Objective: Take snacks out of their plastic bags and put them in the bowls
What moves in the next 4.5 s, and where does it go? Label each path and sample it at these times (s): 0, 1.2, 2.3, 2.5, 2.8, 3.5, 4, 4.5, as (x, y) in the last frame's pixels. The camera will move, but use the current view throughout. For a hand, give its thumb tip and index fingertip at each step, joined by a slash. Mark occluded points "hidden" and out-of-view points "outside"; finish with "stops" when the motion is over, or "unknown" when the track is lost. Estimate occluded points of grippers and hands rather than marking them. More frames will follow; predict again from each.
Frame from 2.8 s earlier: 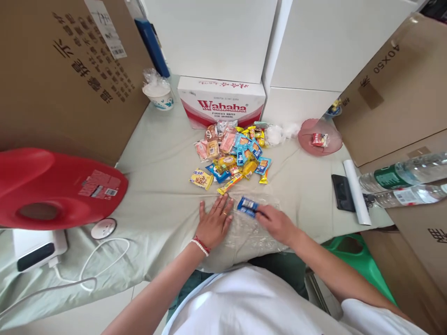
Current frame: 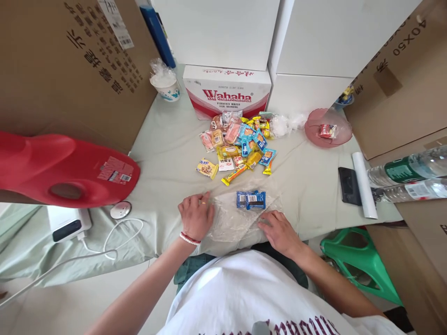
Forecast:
dark blue snack packet: (256, 199) (245, 197) (248, 208) (254, 210) (252, 211) (255, 213) (254, 209) (251, 212)
clear plastic wrap sheet: (241, 216) (231, 222) (231, 225) (235, 224) (234, 208) (234, 209) (232, 214) (233, 207)
left hand: (211, 205)/(211, 193) (219, 217)/(226, 210) (200, 237)/(223, 220) (210, 235)/(218, 229) (206, 223)/(215, 222) (208, 233)/(215, 231) (209, 230)/(220, 226) (211, 217)/(217, 217)
right hand: (264, 232)/(256, 225) (245, 205)/(242, 193) (255, 241)/(250, 223) (257, 231)/(253, 229) (253, 211)/(252, 204) (258, 204)/(258, 206) (258, 203)/(255, 207) (254, 227)/(253, 213)

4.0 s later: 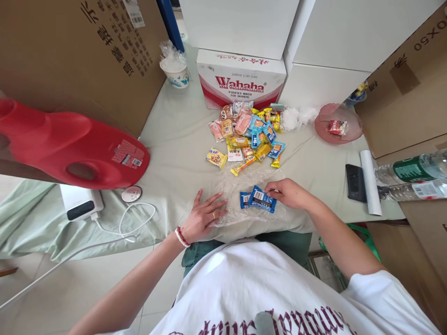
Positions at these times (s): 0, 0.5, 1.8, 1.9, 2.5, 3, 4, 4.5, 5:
dark blue snack packet: (246, 200) (246, 200) (252, 196) (246, 197) (250, 186) (245, 187) (255, 186) (244, 189) (245, 182)
dark blue snack packet: (263, 199) (260, 201) (255, 198) (252, 197) (258, 189) (251, 187) (260, 185) (247, 188) (247, 182)
clear plastic wrap sheet: (248, 199) (249, 193) (245, 189) (245, 194) (252, 186) (247, 186) (255, 188) (245, 189) (245, 181)
left hand: (218, 216)/(229, 213) (221, 204)/(227, 205) (246, 203)/(255, 204) (229, 196)/(238, 195) (252, 201)/(259, 196) (250, 201)/(257, 200) (245, 190)/(247, 184) (244, 195)/(243, 180) (229, 191)/(225, 181)
right hand: (267, 193)/(264, 197) (264, 216)/(262, 202) (259, 205)/(245, 201) (258, 208)/(245, 204) (264, 205)/(253, 200) (259, 191)/(255, 194) (259, 187)/(267, 175) (245, 198)/(239, 197) (249, 190)/(245, 182)

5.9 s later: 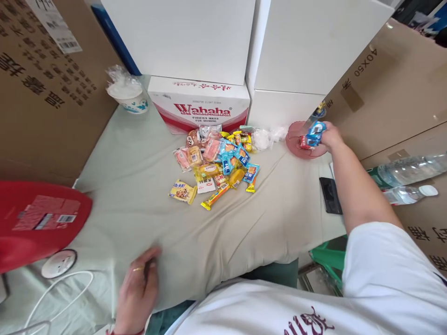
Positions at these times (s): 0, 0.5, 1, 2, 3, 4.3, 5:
clear plastic wrap sheet: hidden hidden (284, 155) (230, 222) (197, 244) (198, 244) (234, 219)
crumpled wad of plastic wrap: (267, 138) (267, 138) (271, 146) (274, 157) (274, 135) (254, 140) (254, 140)
pink translucent bowl: (305, 140) (305, 140) (305, 140) (305, 140) (305, 140) (284, 140) (285, 144)
left hand: (155, 263)/(159, 250) (166, 263)/(167, 257) (160, 270)/(159, 265) (230, 232)/(228, 230) (194, 246)/(191, 245) (191, 250)/(187, 246) (224, 225)/(219, 226)

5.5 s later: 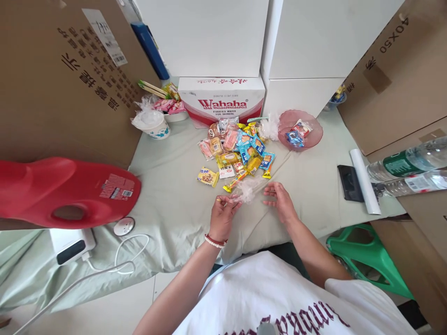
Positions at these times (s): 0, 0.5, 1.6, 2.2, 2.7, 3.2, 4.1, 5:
clear plastic wrap sheet: (247, 191) (251, 199) (247, 218) (254, 219) (239, 225) (254, 215) stops
light blue biscuit packet: (258, 145) (258, 145) (258, 145) (258, 145) (258, 145) (258, 145) (255, 146) (269, 149)
left hand: (235, 200)/(229, 203) (231, 200)/(227, 202) (233, 218)/(226, 204) (241, 220)/(247, 223) (201, 228)/(212, 224) (234, 213)/(231, 195) stops
right hand: (271, 185)/(265, 186) (269, 194)/(270, 192) (254, 204)/(255, 200) (265, 191)/(264, 191) (258, 192)/(260, 193) (292, 186)/(289, 184) (256, 150)/(258, 143) (260, 147)/(264, 144)

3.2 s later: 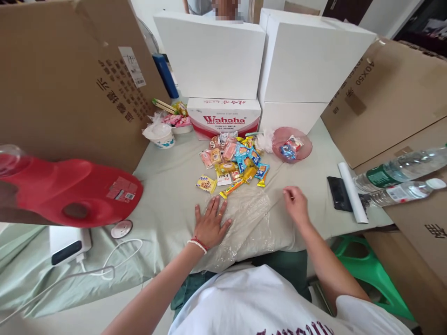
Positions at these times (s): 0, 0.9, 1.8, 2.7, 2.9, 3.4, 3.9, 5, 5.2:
light blue biscuit packet: (254, 156) (251, 158) (263, 161) (259, 165) (260, 167) (282, 155) (278, 173) (296, 198) (302, 189)
light blue biscuit packet: (262, 171) (262, 171) (262, 171) (262, 171) (262, 171) (262, 171) (262, 171) (292, 194) (297, 183)
left hand: (229, 221)/(226, 203) (224, 221)/(225, 205) (226, 222)/(226, 205) (226, 222)/(226, 206) (226, 221)/(227, 206) (226, 222)/(226, 206) (226, 222)/(226, 206) (232, 226)/(235, 212) (234, 226)/(235, 210)
right hand: (284, 194)/(281, 192) (251, 161)/(254, 155) (255, 159)/(259, 156) (261, 168)/(255, 161) (263, 170)/(257, 164) (280, 161)/(282, 157) (278, 175)/(279, 174) (298, 200)/(298, 194) (296, 191)/(297, 190)

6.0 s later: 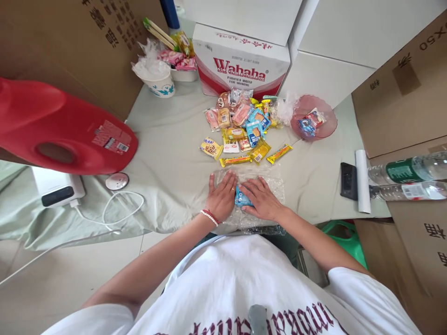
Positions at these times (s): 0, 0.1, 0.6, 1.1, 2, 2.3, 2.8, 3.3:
clear plastic wrap sheet: (250, 199) (250, 199) (252, 198) (254, 185) (242, 193) (251, 193) (251, 194) (259, 196)
left hand: (234, 192)/(240, 177) (233, 191)/(238, 176) (213, 220)/(229, 210) (208, 192)/(205, 190) (232, 204)/(243, 199) (216, 193)/(220, 181) (224, 198)/(222, 193) (244, 200)/(250, 192)
right hand: (243, 208)/(239, 189) (243, 208)/(237, 192) (270, 238)/(262, 217) (275, 184)/(271, 179) (250, 200)/(242, 199) (248, 208)/(235, 205) (250, 214)/(238, 203) (271, 199)/(270, 192)

